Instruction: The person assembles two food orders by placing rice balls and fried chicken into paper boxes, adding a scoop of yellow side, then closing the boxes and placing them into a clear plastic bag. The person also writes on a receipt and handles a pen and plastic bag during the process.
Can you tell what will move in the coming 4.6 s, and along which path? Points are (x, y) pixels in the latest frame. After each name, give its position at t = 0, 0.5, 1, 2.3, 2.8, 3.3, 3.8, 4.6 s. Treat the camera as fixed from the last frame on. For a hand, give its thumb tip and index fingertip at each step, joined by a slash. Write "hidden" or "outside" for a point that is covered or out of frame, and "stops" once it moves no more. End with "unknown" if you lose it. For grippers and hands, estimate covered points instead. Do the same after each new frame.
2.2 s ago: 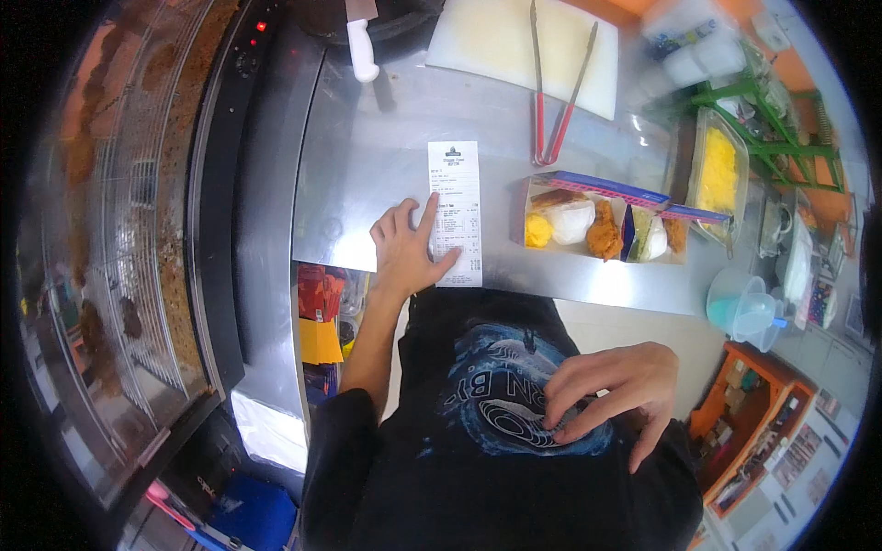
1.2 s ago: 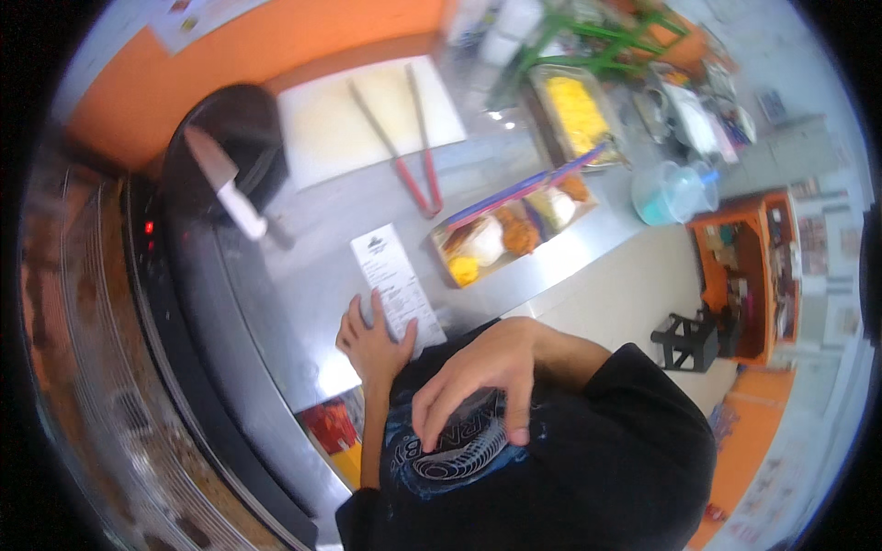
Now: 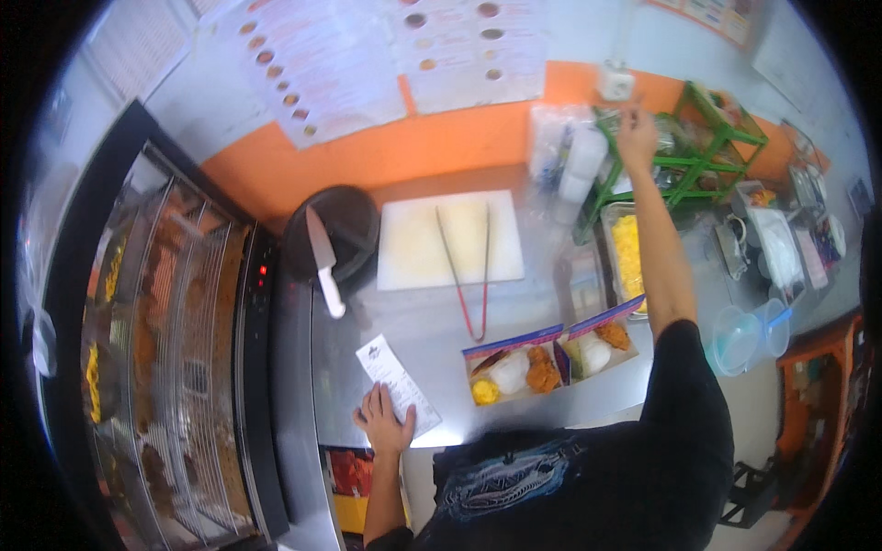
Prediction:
black pen: hidden (463, 289) (434, 391) (439, 393) (443, 393) stops
right hand: (618, 111)/(622, 114) (445, 290)/(492, 225) (415, 392)/(414, 388) (419, 390)/(421, 385) (421, 389)/(424, 384) stops

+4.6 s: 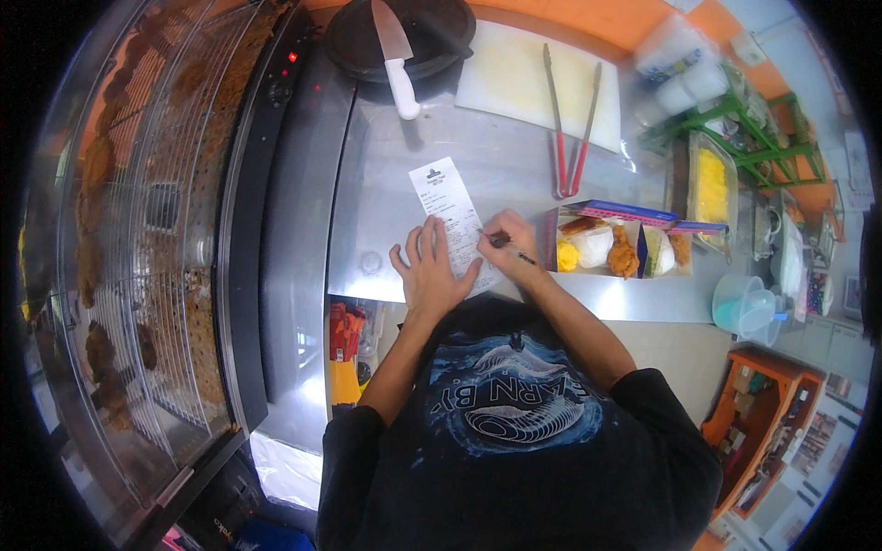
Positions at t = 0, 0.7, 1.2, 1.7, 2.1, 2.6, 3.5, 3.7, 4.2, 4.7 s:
black pen: (507, 247) (501, 268) (513, 264) (509, 268) (509, 271) (509, 273) (514, 269) (505, 263) (500, 276) (502, 260)
left hand: (474, 262)/(437, 222) (472, 268)/(437, 222) (476, 266)/(437, 221) (475, 267)/(437, 221) (475, 266)/(436, 221) (476, 267)/(436, 221) (478, 267)/(436, 221) (478, 266)/(437, 221) (473, 274)/(436, 221) (490, 277)/(435, 220)
right hand: (481, 240)/(487, 235) (477, 262)/(480, 255) (487, 255)/(493, 250) (484, 258)/(490, 253) (483, 262)/(490, 258) (485, 265)/(491, 260) (488, 258)/(495, 253) (482, 251)/(487, 242) (478, 281)/(484, 273) (476, 259)/(486, 251)

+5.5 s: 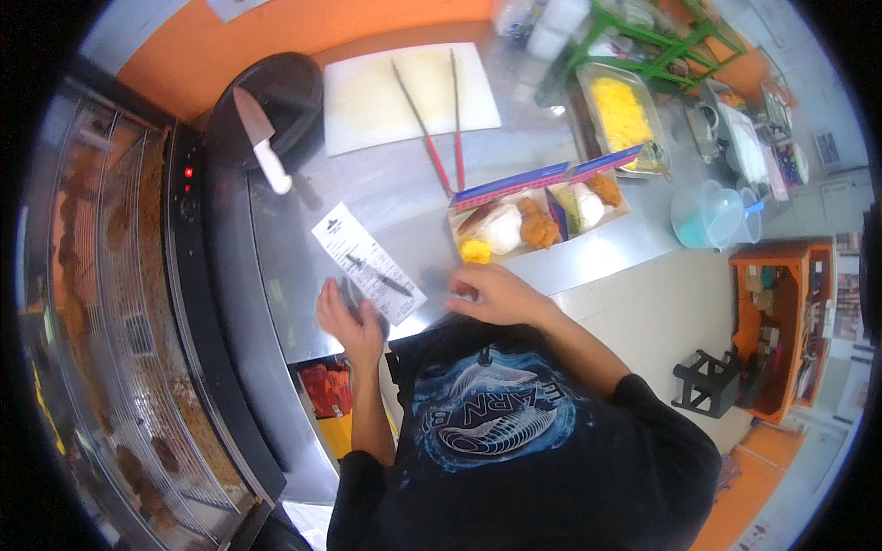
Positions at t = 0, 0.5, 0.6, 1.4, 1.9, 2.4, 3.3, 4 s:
printed paper meal box: (507, 223) (502, 222) (498, 220) (463, 226) (456, 222) (467, 236) (464, 232) (460, 232)
left hand: (376, 301)/(336, 281) (477, 200)/(428, 169) (468, 197)/(419, 168) (427, 216)/(350, 201) (396, 226)/(364, 188) (405, 277)/(411, 255) (465, 270)/(478, 229) (460, 270)/(474, 229)
right hand: (454, 306)/(464, 297) (547, 253)/(543, 251) (544, 248)/(540, 241) (476, 199)/(499, 155) (469, 186)/(497, 134) (521, 230)/(511, 214) (516, 275)/(518, 251) (469, 267)/(468, 289)

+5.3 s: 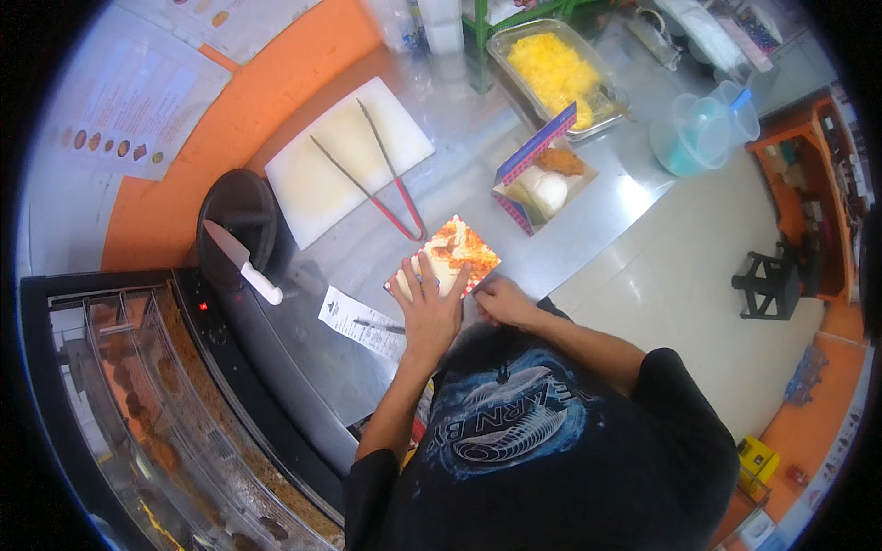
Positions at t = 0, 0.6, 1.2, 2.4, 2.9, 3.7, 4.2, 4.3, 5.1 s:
printed paper meal box: (444, 266) (469, 298) (456, 328) (451, 332) (441, 334) (482, 319) (495, 314) (496, 314) (488, 282)
left hand: (459, 298)/(466, 264) (467, 324)/(442, 310) (466, 348)/(445, 357) (456, 357)/(440, 359) (453, 358)/(430, 362) (481, 347)/(476, 336) (483, 338)/(489, 325) (487, 338)/(490, 324) (485, 315)/(465, 306)
right hand: (475, 291)/(483, 303) (499, 294)/(504, 264) (667, 39)/(673, 36) (659, 43)/(657, 47) (662, 54)/(664, 58) (685, 56)/(677, 50) (527, 312)/(524, 296) (521, 312)/(521, 295) (548, 236)/(545, 217)

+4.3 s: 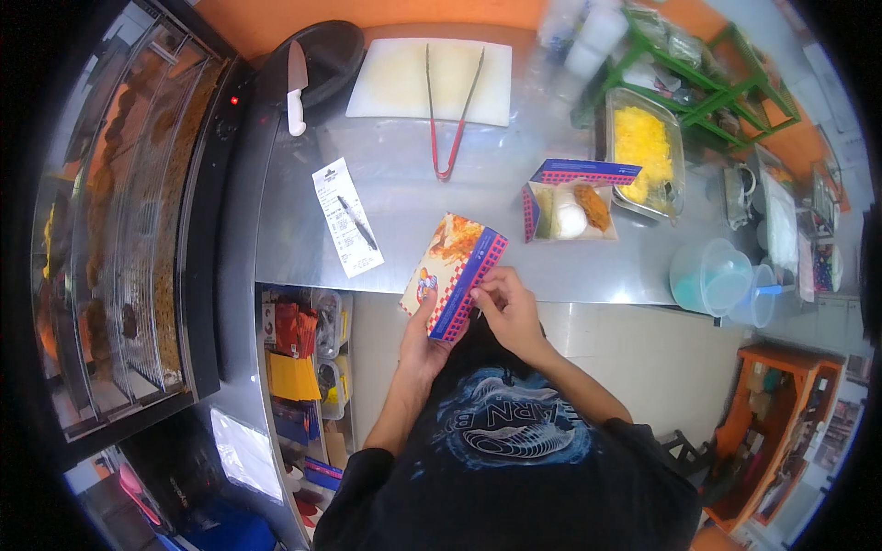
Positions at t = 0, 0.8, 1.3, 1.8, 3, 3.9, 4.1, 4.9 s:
printed paper meal box: (453, 278) (467, 250) (453, 197) stops
printed paper meal box: (573, 207) (573, 206) (561, 237) (566, 226) (558, 248) stops
left hand: (431, 290)/(442, 286) (445, 270)/(433, 256) (462, 224)/(425, 191) (539, 216)/(511, 162) (493, 269)/(506, 256) (542, 280)/(571, 260) (543, 277)/(571, 258) (538, 267)/(573, 264)
right hand: (476, 292)/(486, 279) (541, 256)/(551, 238) (564, 281)/(572, 270) (580, 206)/(619, 179) (595, 260)/(594, 242) (589, 280)/(612, 254) (567, 278)/(579, 277) (550, 279)/(546, 290)

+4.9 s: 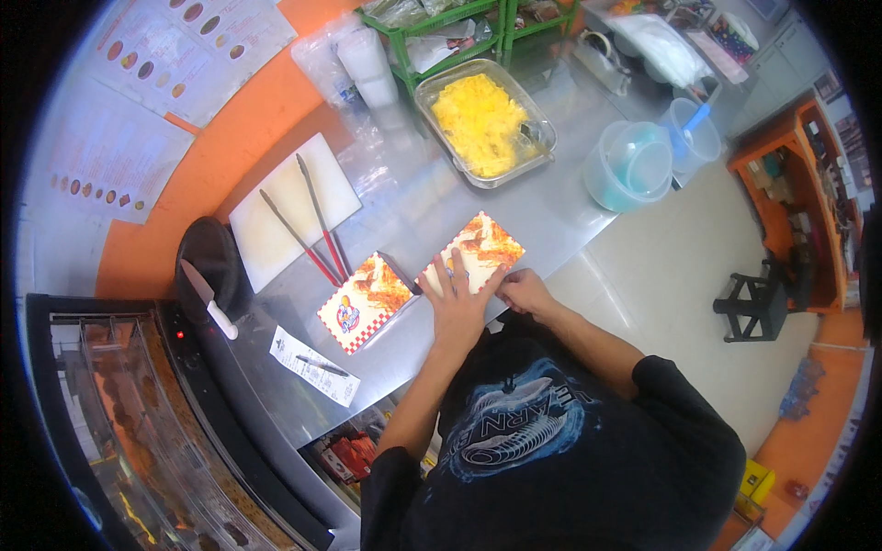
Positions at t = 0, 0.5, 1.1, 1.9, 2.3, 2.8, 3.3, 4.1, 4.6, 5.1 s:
printed paper meal box: (471, 260) (475, 300) (475, 301) (476, 286) (468, 269) (468, 266) (463, 284) (349, 315) (351, 301) (374, 282)
left hand: (474, 291)/(499, 266) (484, 328)/(504, 303) (486, 331)/(500, 297) (500, 327)/(500, 279) (488, 316)/(453, 260) (493, 311)/(459, 254) (480, 329)/(442, 270) (353, 363)/(350, 327) (398, 303)/(393, 298) (436, 255)/(427, 255)
right hand: (496, 288)/(501, 298) (658, 106)/(653, 109) (609, 69)/(607, 73) (632, 67)/(635, 65) (547, 216)/(534, 212) (480, 280)/(488, 267) (471, 295)/(498, 270) (633, 88)/(633, 81) (678, 64)/(677, 62) (674, 56)/(676, 58)

